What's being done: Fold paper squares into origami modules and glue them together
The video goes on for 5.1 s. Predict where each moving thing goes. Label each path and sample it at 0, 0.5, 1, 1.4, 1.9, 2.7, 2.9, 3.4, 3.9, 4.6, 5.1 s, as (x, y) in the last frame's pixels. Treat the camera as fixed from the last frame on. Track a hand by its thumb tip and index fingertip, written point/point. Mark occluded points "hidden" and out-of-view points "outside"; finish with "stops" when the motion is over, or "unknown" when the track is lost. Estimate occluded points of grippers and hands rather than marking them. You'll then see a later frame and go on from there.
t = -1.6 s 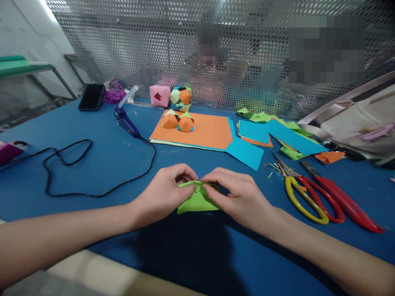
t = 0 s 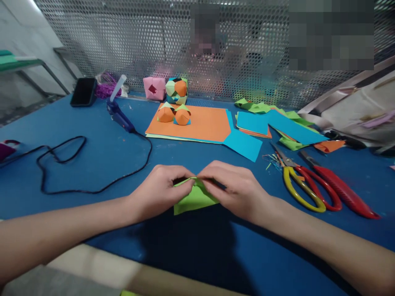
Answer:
green folded paper square: (195, 197) (197, 197) (197, 199) (193, 184) (193, 180) (196, 179) (193, 178) (198, 202) (199, 203) (199, 181) (196, 184)
left hand: (193, 182)/(197, 188) (193, 182)/(197, 188) (192, 186)/(196, 190) (188, 177)/(184, 179) (189, 175)/(179, 173) (191, 173)/(185, 174) (191, 172)/(183, 174) (191, 189)/(187, 188) (192, 190)/(188, 189) (194, 176)/(188, 173) (194, 177)/(188, 175)
right hand: (203, 179)/(197, 185) (202, 180)/(196, 185) (202, 180)/(196, 185) (207, 166)/(200, 167) (198, 182)/(193, 170) (196, 183)/(192, 170) (203, 170)/(197, 158) (201, 177)/(197, 183) (198, 178)/(200, 187) (203, 173)/(201, 170) (199, 175)/(199, 173)

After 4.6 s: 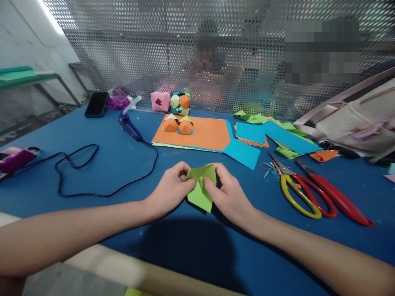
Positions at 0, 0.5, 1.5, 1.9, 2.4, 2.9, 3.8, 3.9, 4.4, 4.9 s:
green folded paper square: (201, 187) (199, 189) (201, 193) (201, 195) (200, 187) (201, 189) (209, 182) (208, 182) (210, 177) (214, 183)
left hand: (197, 182)/(191, 179) (197, 183)/(191, 181) (198, 184)/(194, 185) (196, 187)/(199, 185) (196, 179)/(195, 182) (196, 179)/(195, 181) (199, 181)/(198, 181) (200, 179)/(199, 178) (206, 178)/(201, 175) (206, 173)/(201, 176)
right hand: (205, 179)/(203, 176) (202, 181)/(201, 179) (207, 182)/(203, 183) (209, 185)/(195, 185) (199, 186)/(198, 180) (200, 185)/(198, 182) (210, 179)/(203, 178) (209, 179)/(203, 179) (209, 179)/(206, 180) (218, 175)/(217, 176)

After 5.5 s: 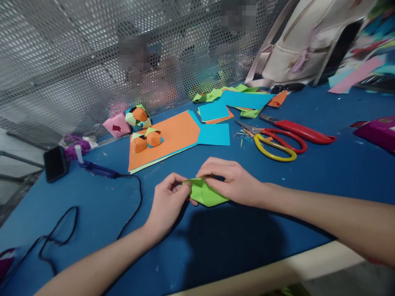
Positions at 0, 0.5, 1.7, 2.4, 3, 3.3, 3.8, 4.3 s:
green folded paper square: (206, 191) (207, 193) (210, 198) (210, 195) (210, 191) (209, 190) (209, 192) (207, 194)
left hand: (192, 183)/(189, 186) (192, 186)/(192, 182) (192, 188)/(194, 189) (195, 186)/(191, 182) (195, 184)/(198, 187) (199, 186)/(198, 187) (198, 187)/(194, 194) (198, 184)/(195, 187)
right hand: (207, 177)/(199, 182) (209, 180)/(199, 187) (201, 186)/(198, 182) (206, 182)/(203, 188) (208, 178)/(205, 185) (207, 177)/(205, 183) (207, 179)/(205, 185) (207, 180)/(207, 186)

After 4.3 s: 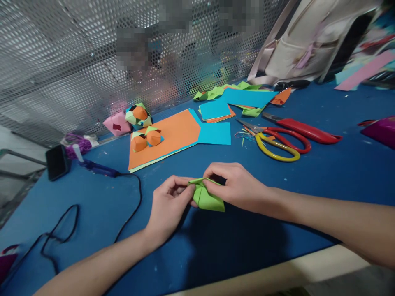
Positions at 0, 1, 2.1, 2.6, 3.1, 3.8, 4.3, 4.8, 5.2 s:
green folded paper square: (207, 195) (209, 202) (210, 206) (215, 208) (216, 209) (214, 203) (209, 195) (208, 189) (205, 180)
left hand: (197, 184)/(194, 188) (196, 186)/(198, 191) (197, 190)/(199, 193) (201, 192)/(199, 197) (200, 195)/(199, 202) (197, 194)/(193, 200) (195, 198)/(187, 197) (196, 197)/(187, 196) (192, 191)/(183, 190)
right hand: (207, 180)/(207, 186) (201, 183)/(197, 189) (201, 186)/(201, 197) (202, 190)/(204, 200) (203, 193)/(206, 202) (204, 188)/(204, 194) (204, 190)/(199, 184) (204, 186)/(198, 178) (205, 184)/(198, 163)

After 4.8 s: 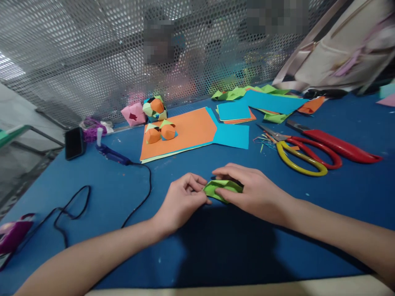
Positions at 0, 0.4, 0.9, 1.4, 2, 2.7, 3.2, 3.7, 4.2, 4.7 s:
green folded paper square: (222, 190) (219, 180) (222, 189) (223, 192) (223, 197) (221, 203) (219, 188) (210, 181) (209, 183) (209, 186)
left hand: (208, 196)/(200, 194) (205, 189)/(196, 188) (216, 192)/(216, 184) (215, 192)/(212, 189) (214, 195)/(211, 193) (213, 199)/(213, 196) (212, 186)/(206, 188) (210, 180)/(198, 177) (215, 183)/(207, 182) (220, 187)/(213, 185)
right hand: (218, 186)/(211, 177) (220, 185)/(213, 163) (222, 183)/(211, 172) (226, 184)/(215, 186) (218, 190)/(211, 191) (215, 195)/(215, 201) (219, 180)/(214, 173) (213, 184)/(208, 174) (218, 182)/(210, 173) (217, 184)/(208, 171)

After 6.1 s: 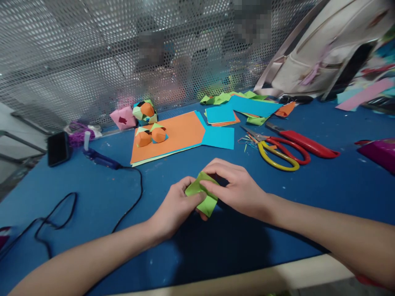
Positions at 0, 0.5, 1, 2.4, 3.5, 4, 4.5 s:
left hand: (212, 191)/(205, 191) (211, 194)/(204, 193) (207, 195)/(202, 190) (200, 183)/(204, 185) (195, 184)/(197, 187) (198, 186)/(199, 190) (199, 184)/(200, 190)
right hand: (204, 181)/(201, 182) (206, 185)/(201, 192) (205, 188)/(198, 191) (205, 179)/(202, 184) (207, 180)/(203, 184) (204, 184)/(200, 187) (203, 186)/(198, 181)

